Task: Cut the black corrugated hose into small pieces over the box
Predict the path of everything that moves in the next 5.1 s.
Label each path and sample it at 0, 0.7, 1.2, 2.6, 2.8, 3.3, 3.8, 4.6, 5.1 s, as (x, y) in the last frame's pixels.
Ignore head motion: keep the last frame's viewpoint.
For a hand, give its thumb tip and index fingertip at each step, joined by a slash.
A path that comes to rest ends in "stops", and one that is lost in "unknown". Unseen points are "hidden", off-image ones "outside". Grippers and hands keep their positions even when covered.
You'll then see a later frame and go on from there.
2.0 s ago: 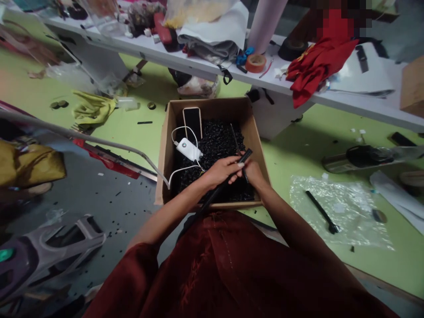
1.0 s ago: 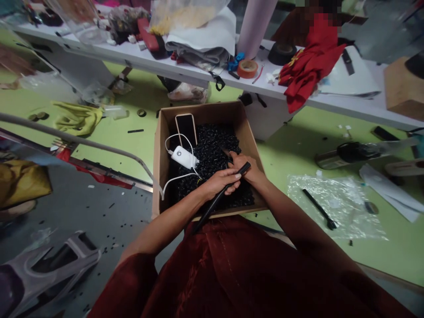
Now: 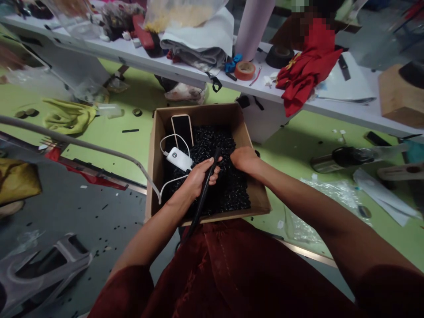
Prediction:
black corrugated hose: (203, 192) (196, 199) (188, 202) (186, 208) (186, 208) (190, 202) (191, 198) (190, 204) (189, 205)
large black-handled scissors: (229, 161) (237, 158) (233, 171) (230, 170) (230, 171) (234, 167) (233, 170) stops
left hand: (216, 158)/(222, 159) (217, 162)/(220, 154) (212, 159)/(213, 152) (216, 164)/(217, 161) (216, 163)/(216, 161) (215, 162)/(217, 158) (215, 160)/(215, 152) (217, 165)/(220, 158) (219, 168)/(221, 159)
right hand: (231, 163)/(231, 164) (235, 166)/(229, 157) (227, 182)/(227, 165) (234, 181)/(228, 176) (234, 181)/(228, 176) (231, 177)/(227, 171) (227, 181)/(227, 167) (227, 181)/(226, 169) (233, 181)/(227, 174)

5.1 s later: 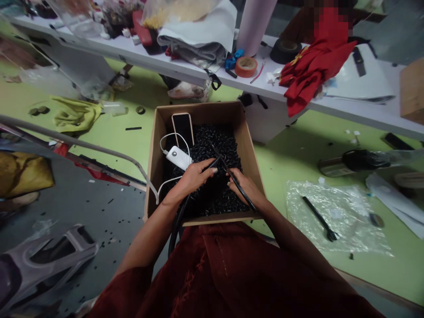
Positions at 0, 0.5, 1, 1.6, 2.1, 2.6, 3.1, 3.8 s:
black corrugated hose: (184, 206) (184, 206) (184, 202) (183, 200) (183, 200) (183, 201) (184, 200) (190, 197)

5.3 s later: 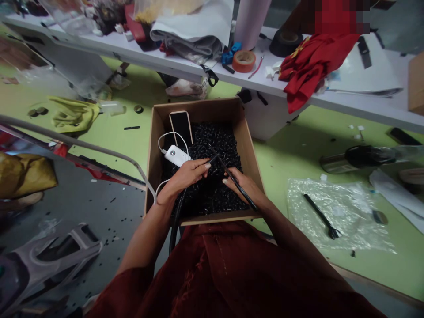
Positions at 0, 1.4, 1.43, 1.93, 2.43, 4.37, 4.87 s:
black corrugated hose: (182, 200) (187, 196) (187, 196) (205, 193) (205, 196) hidden (213, 220)
large black-handled scissors: (229, 173) (239, 166) (239, 166) (232, 164) (221, 164) hidden hidden
left hand: (211, 165)/(214, 167) (206, 158)/(210, 157) (206, 158)/(210, 156) (215, 159)/(213, 148) (201, 167)/(203, 155) unknown
right hand: (224, 181)/(224, 176) (231, 174)/(231, 171) (232, 173)/(232, 170) (218, 178)/(222, 167) (203, 181)/(206, 161) unknown

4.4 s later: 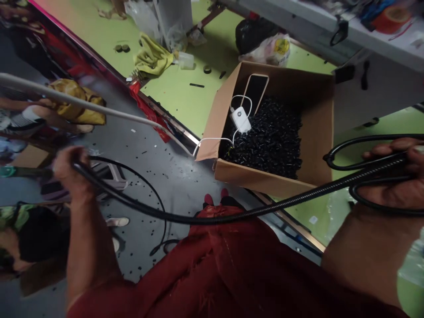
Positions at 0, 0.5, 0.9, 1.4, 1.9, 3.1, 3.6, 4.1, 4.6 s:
black corrugated hose: hidden (247, 187) (316, 190) (311, 166) (312, 147) (289, 117) (287, 125) (286, 126) (281, 128)
large black-handled scissors: hidden hidden (397, 155) outside (378, 116) (307, 144) (299, 146) (300, 146) (295, 147)

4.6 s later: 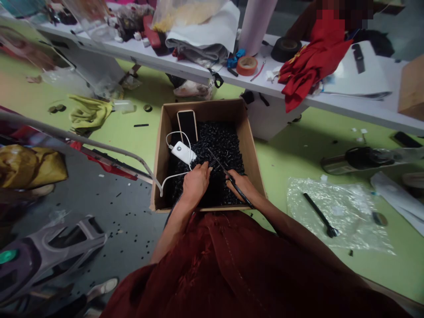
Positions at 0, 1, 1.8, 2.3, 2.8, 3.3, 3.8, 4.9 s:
right hand: (229, 182)/(225, 179) (226, 178)/(226, 169) (223, 184)/(223, 169) (222, 184)/(223, 170) (225, 181)/(224, 176) (228, 182)/(226, 180) (229, 180)/(227, 179) (227, 177)/(228, 165)

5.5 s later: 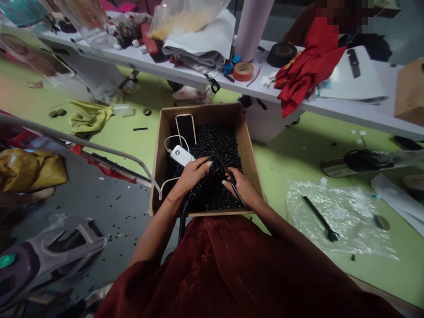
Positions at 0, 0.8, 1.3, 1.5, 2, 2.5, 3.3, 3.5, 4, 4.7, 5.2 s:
left hand: (211, 163)/(211, 168) (214, 166)/(216, 164) (215, 169)/(216, 167) (214, 169)/(216, 166) (213, 173)/(215, 171) (212, 171)/(213, 164) (210, 166)/(210, 160) (210, 167)/(211, 158) (213, 171)/(215, 163) (213, 174)/(216, 166) (211, 173)/(214, 166)
right hand: (224, 182)/(225, 169) (223, 183)/(224, 170) (223, 184)/(224, 171) (225, 183)/(224, 176) (231, 185)/(226, 181) (230, 183)/(226, 180) (224, 182)/(225, 170) (222, 184)/(224, 170) (221, 186)/(223, 171) (227, 184)/(224, 179) (228, 183)/(226, 181)

